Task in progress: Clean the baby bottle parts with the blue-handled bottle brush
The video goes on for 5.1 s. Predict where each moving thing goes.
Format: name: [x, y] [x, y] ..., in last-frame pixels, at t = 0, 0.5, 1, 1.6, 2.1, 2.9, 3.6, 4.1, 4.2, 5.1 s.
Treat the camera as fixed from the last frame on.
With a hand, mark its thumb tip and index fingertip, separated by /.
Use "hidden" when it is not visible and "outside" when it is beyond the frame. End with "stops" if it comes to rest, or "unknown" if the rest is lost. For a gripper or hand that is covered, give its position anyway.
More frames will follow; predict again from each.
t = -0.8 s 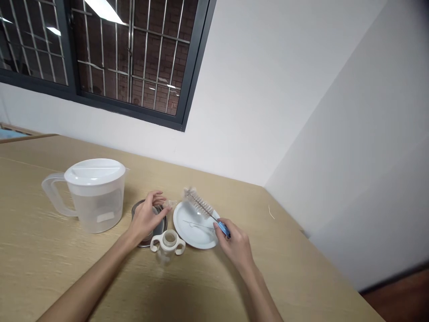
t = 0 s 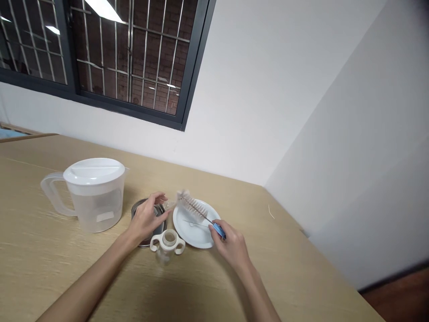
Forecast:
blue-handled bottle brush: [202, 215] [205, 214] [216, 209] [213, 210] [218, 209] [224, 238] stops
clear silicone bottle nipple: [168, 205] [164, 204] [150, 210] [156, 219] stops
clear bottle straw with round cap: [196, 225] [196, 225] [196, 225] [196, 225] [196, 225] [196, 225] [196, 225] [196, 225] [196, 225] [208, 224]
thin wire straw brush: [199, 224] [199, 224] [199, 224] [199, 224] [199, 224] [199, 224] [210, 223] hidden hidden hidden
left hand: [170, 211]/[165, 196] [167, 210]/[163, 194] [152, 212]/[152, 197] [158, 223]/[163, 210] [158, 201]/[155, 209] [159, 201]/[154, 212] [162, 203]/[157, 212] [199, 221]/[197, 220] [200, 225]/[200, 220] [212, 236]/[217, 227]
right hand: [213, 228]/[213, 224] [215, 227]/[214, 224] [224, 222]/[224, 221] [221, 223]/[222, 222] [225, 221]/[226, 220] [230, 229]/[232, 239] [228, 223]/[232, 234] [254, 212]/[250, 220] [255, 212]/[251, 220] unknown

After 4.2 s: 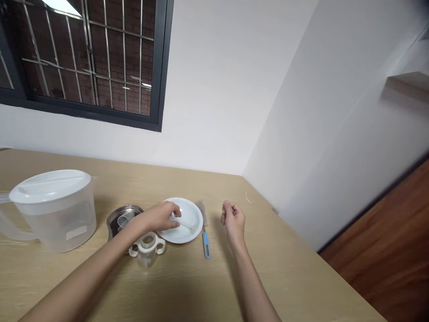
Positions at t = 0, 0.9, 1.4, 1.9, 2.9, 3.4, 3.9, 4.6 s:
clear bottle straw with round cap: [184, 225] [191, 220] [154, 198] [138, 199] [146, 208] [149, 212] stops
left hand: [178, 222]/[179, 218] [191, 231]/[196, 221] [159, 204]/[157, 195] [133, 203]/[129, 195] [138, 211]/[136, 202] [142, 217]/[142, 206] [143, 218]/[144, 208] [147, 219]/[146, 208]

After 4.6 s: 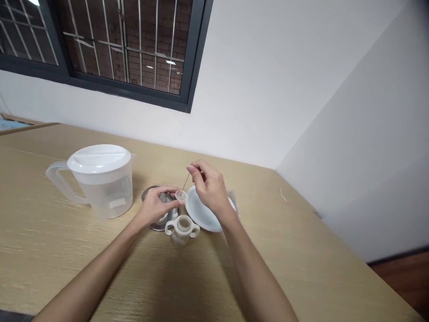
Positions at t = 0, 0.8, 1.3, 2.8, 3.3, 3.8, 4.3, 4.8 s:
clear bottle straw with round cap: [180, 197] [180, 194] [175, 188] [177, 190] [178, 192] [174, 190] [178, 193] [177, 195]
left hand: [185, 202]/[182, 191] [183, 198]/[178, 188] [178, 194]/[175, 183] [179, 195]/[175, 185] [173, 198]/[175, 190] [174, 194]/[173, 185] [180, 198]/[178, 188] [179, 199]/[177, 191]
right hand: [192, 167]/[190, 174] [184, 173]/[183, 180] [180, 177]/[179, 181] [199, 169]/[197, 163] [180, 191]/[175, 160] [182, 183]/[185, 157] [194, 175]/[192, 181] [207, 169]/[204, 177]

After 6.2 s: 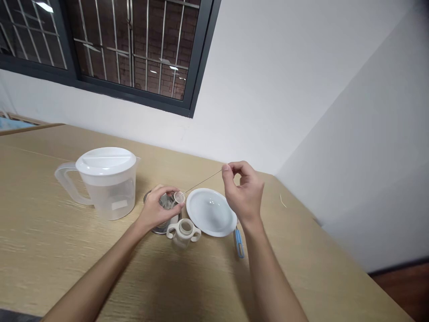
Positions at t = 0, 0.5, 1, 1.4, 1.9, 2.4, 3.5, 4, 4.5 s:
thin wire straw brush: [204, 181] [203, 181] [206, 179] [199, 182] [189, 186] [188, 186] hidden [186, 187] [193, 186]
right hand: [226, 167]/[226, 172] [225, 168]/[224, 175] [229, 165]/[228, 171] [218, 169]/[216, 176] [201, 174]/[198, 181] [195, 177]/[193, 183] [187, 186]/[185, 190] [190, 183]/[189, 188] [200, 177]/[199, 183]

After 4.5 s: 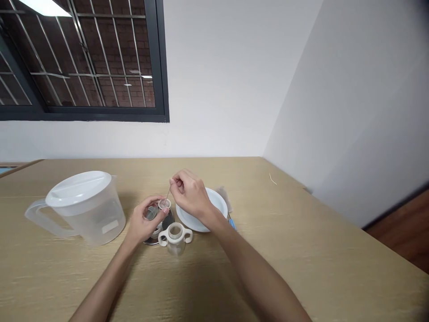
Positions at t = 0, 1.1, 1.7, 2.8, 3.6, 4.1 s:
right hand: [174, 181]/[174, 186] [182, 172]/[183, 179] [184, 169]/[186, 176] [171, 180]/[172, 186] [163, 195]/[162, 200] [168, 186]/[167, 191]

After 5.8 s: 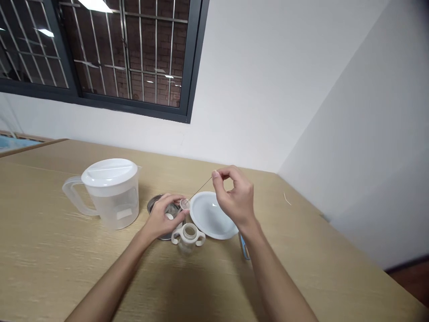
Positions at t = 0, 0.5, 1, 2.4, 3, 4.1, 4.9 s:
thin wire straw brush: [201, 188] [208, 184] [204, 185] [191, 190] [186, 195] [188, 193] [199, 187]
right hand: [217, 173]/[216, 179] [227, 170]/[226, 175] [222, 171]/[222, 175] [204, 177]/[205, 181] [193, 184]/[194, 189] [197, 182]/[197, 188] [219, 170]/[218, 175]

